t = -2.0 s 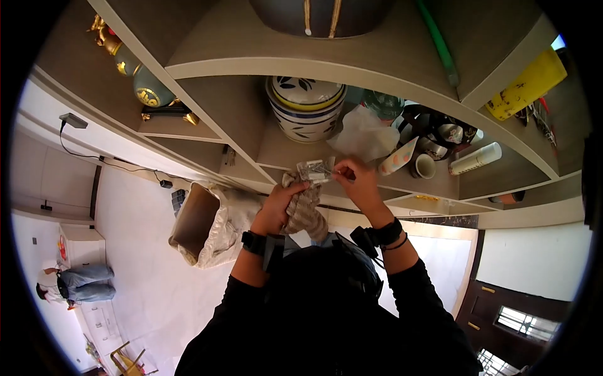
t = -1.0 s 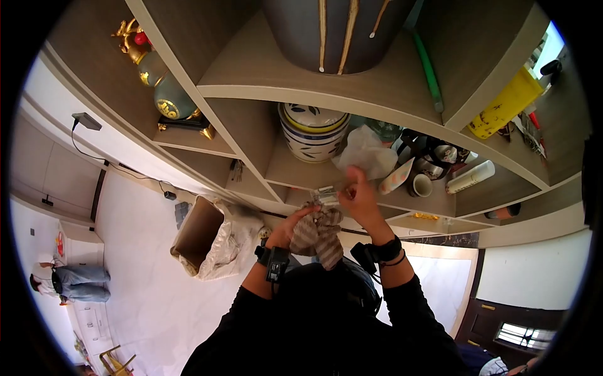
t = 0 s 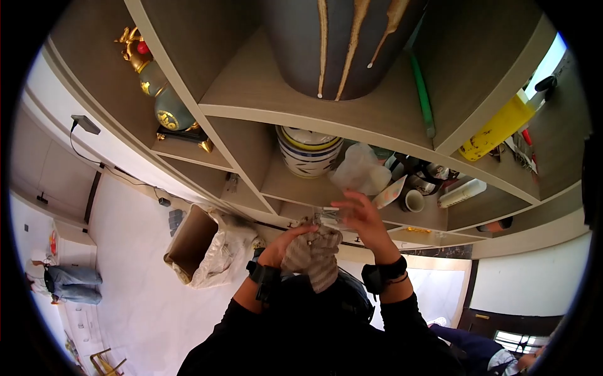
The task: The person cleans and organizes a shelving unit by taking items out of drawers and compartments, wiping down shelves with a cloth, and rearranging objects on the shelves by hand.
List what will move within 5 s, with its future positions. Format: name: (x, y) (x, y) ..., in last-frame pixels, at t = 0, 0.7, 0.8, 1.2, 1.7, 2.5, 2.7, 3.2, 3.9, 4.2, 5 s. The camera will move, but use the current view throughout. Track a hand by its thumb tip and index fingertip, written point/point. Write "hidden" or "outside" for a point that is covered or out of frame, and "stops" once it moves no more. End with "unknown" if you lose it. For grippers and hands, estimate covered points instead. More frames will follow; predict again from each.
striped beige cloth: (313, 256) (315, 258) (315, 259) (311, 259) (311, 261) (291, 244) (300, 239) (303, 247) (303, 252) (311, 257) (311, 263)
small clear bag of wall plugs: (329, 217) (333, 220) (333, 221) (333, 221) (332, 217) (304, 199) (301, 202) (307, 209) (304, 217) (311, 220) (314, 225)
left hand: (315, 226)/(324, 228) (322, 226)/(333, 227) (322, 228)/(333, 228) (316, 228)/(326, 230) (308, 225)/(324, 226) (285, 213)/(301, 217) (286, 215)/(303, 220) (291, 223)/(306, 218) (291, 229)/(306, 223) (302, 235)/(317, 228) (297, 233)/(315, 227)
right hand: (345, 217)/(345, 193) (347, 224)/(356, 195) (347, 224)/(356, 196) (348, 225)/(354, 205) (340, 237)/(341, 205) (301, 236)/(303, 228) (328, 215)/(330, 207) (335, 212)/(333, 205) (324, 220)/(325, 217) (329, 216)/(329, 214) (331, 221)/(338, 201)

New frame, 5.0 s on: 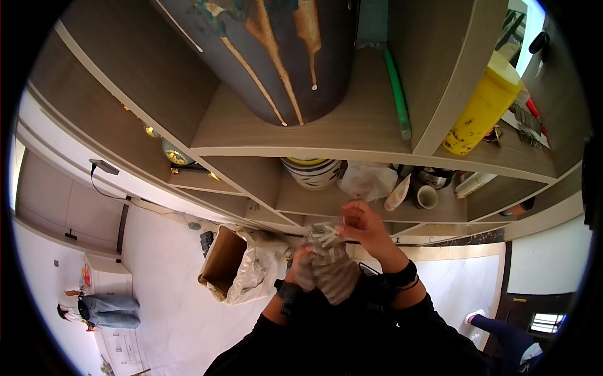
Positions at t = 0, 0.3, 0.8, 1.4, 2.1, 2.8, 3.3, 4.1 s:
striped beige cloth: (328, 272) (321, 273) (318, 279) (341, 275) (303, 267) (293, 265) (286, 263) (279, 267)
small clear bag of wall plugs: (325, 235) (328, 237) (332, 243) (355, 230) (397, 228) (344, 207) (336, 203) (344, 199)
left hand: (311, 245)/(329, 236) (310, 246)/(323, 243) (311, 248)/(325, 244) (339, 248)/(352, 242) (295, 247)/(308, 248) unknown
right hand: (339, 230)/(344, 209) (344, 237)/(335, 214) (346, 254)/(337, 223) (349, 236)/(344, 219) (384, 247)/(378, 223) (331, 214)/(331, 205) (325, 203)/(325, 197) (327, 200)/(329, 195)

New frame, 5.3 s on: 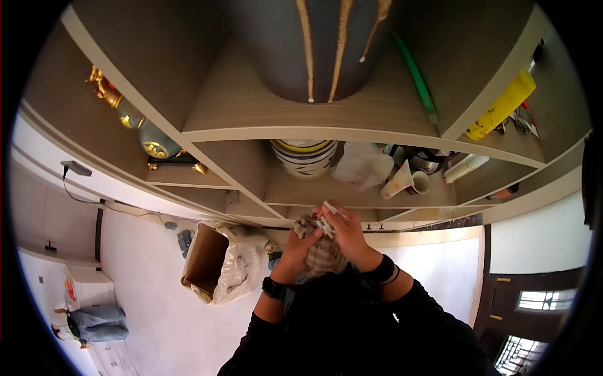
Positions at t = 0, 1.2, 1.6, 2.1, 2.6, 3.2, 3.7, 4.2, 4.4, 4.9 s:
striped beige cloth: (320, 251) (279, 258) (279, 257) (276, 254) (304, 245) (298, 259) (220, 271) (179, 259) (184, 259) (209, 248)
small clear bag of wall plugs: (326, 220) (323, 193) stops
left hand: (318, 228)/(318, 218) (265, 244)/(270, 236) (266, 246)/(272, 240) (260, 244)/(268, 239) (297, 240)/(304, 234) (296, 257)/(297, 248) (217, 265)/(222, 262) (173, 258)/(176, 249) (183, 264)/(182, 250) (195, 239)/(201, 242)
right hand: (328, 209)/(318, 209) (332, 190)/(329, 193) (340, 194)/(341, 185) (354, 226)/(351, 219) (319, 251)/(315, 238) (309, 256)/(301, 252) (251, 270)/(249, 266) (319, 239)/(319, 234) (402, 203)/(414, 197) (360, 186)/(378, 179)

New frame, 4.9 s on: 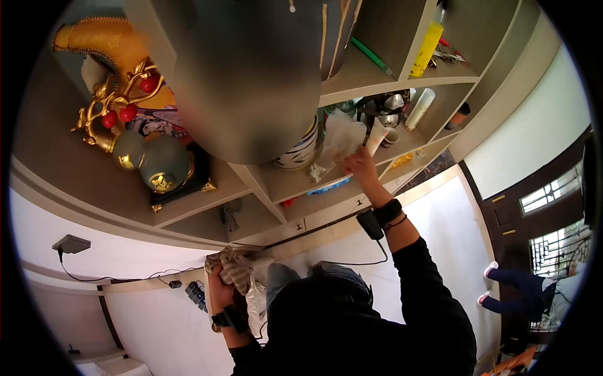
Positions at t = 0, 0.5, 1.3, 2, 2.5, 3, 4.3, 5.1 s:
striped beige cloth: (236, 269) (236, 268) (234, 279) (234, 304) (224, 317) (220, 308) (268, 259) (240, 288)
small clear bag of wall plugs: (318, 172) (318, 172) (318, 172) (237, 241) hidden hidden hidden hidden
peach-patterned tube: (376, 137) (376, 137) (376, 137) (376, 137) (376, 137) (376, 137) (374, 140) (282, 244)
left hand: (220, 266)/(227, 267) (223, 265)/(227, 264) (236, 284)/(235, 274) (229, 305)/(229, 299) (218, 318)/(218, 311) (214, 308)/(214, 302) (266, 267)/(265, 253) (243, 293)/(241, 284)
right hand: (345, 156)/(356, 146) (339, 150)/(343, 153) (323, 165)/(329, 169) (241, 234)/(247, 236) (262, 210)/(267, 207) (262, 211)/(266, 206) (371, 159)/(383, 148) (279, 253)/(276, 242)

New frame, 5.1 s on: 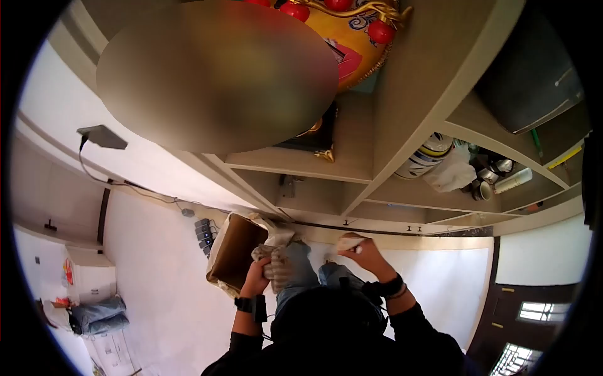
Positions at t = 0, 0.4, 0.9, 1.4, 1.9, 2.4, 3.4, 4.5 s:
striped beige cloth: (275, 263) (266, 259) (290, 261) (281, 273) (292, 268) (300, 263) (302, 262) (311, 251)
peach-patterned tube: (350, 243) (448, 217) (514, 217) (502, 188) (517, 233) (484, 228) (476, 224) (512, 197)
left hand: (276, 270)/(279, 260) (255, 251)/(263, 248) (282, 251)/(291, 248) (270, 267)/(278, 263) (289, 275)/(293, 264) (294, 263)/(300, 261) (299, 264)/(303, 255) (311, 260)/(313, 249)
right hand: (342, 251)/(344, 238) (429, 224)/(435, 213) (509, 215)/(513, 214) (490, 196)/(499, 189) (488, 252)/(494, 224) (441, 298)/(462, 220) (431, 304)/(455, 220) (499, 197)/(505, 192)

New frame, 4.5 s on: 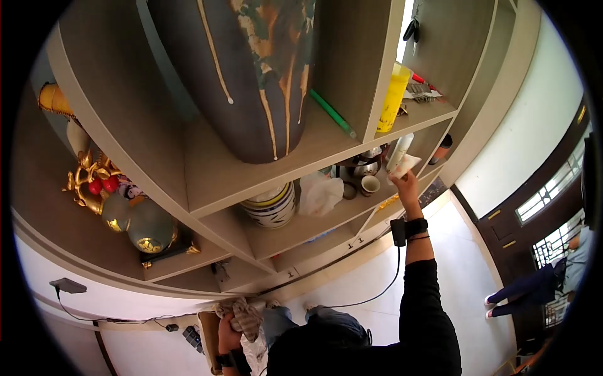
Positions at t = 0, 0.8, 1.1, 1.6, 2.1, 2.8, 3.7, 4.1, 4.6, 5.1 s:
striped beige cloth: (243, 317) (244, 320) (246, 320) (246, 320) (249, 323) (250, 324) (230, 348) (223, 350) (219, 346) (223, 337)
peach-patterned tube: (404, 166) (391, 162) stops
small ceramic cup: (370, 185) (370, 185) (370, 185) (370, 185) (370, 185) (370, 184) (253, 287) (257, 265) (252, 264) (245, 263)
left hand: (247, 323)/(244, 314) (230, 316)/(236, 311) (232, 318)/(238, 313) (241, 322)/(243, 317) (246, 327)/(244, 318) (248, 325)/(251, 319) (219, 348)/(222, 342) (212, 351)/(215, 345) (214, 348)/(213, 342) (222, 340)/(219, 331)
right hand: (392, 176)/(397, 166) (384, 176)/(390, 165) (382, 177)/(389, 168) (381, 177)/(389, 168) (383, 177)/(390, 168) (362, 190)/(379, 177) (251, 294)/(251, 278) (252, 270)/(257, 260) (255, 262)/(260, 259) (255, 278)/(261, 273)

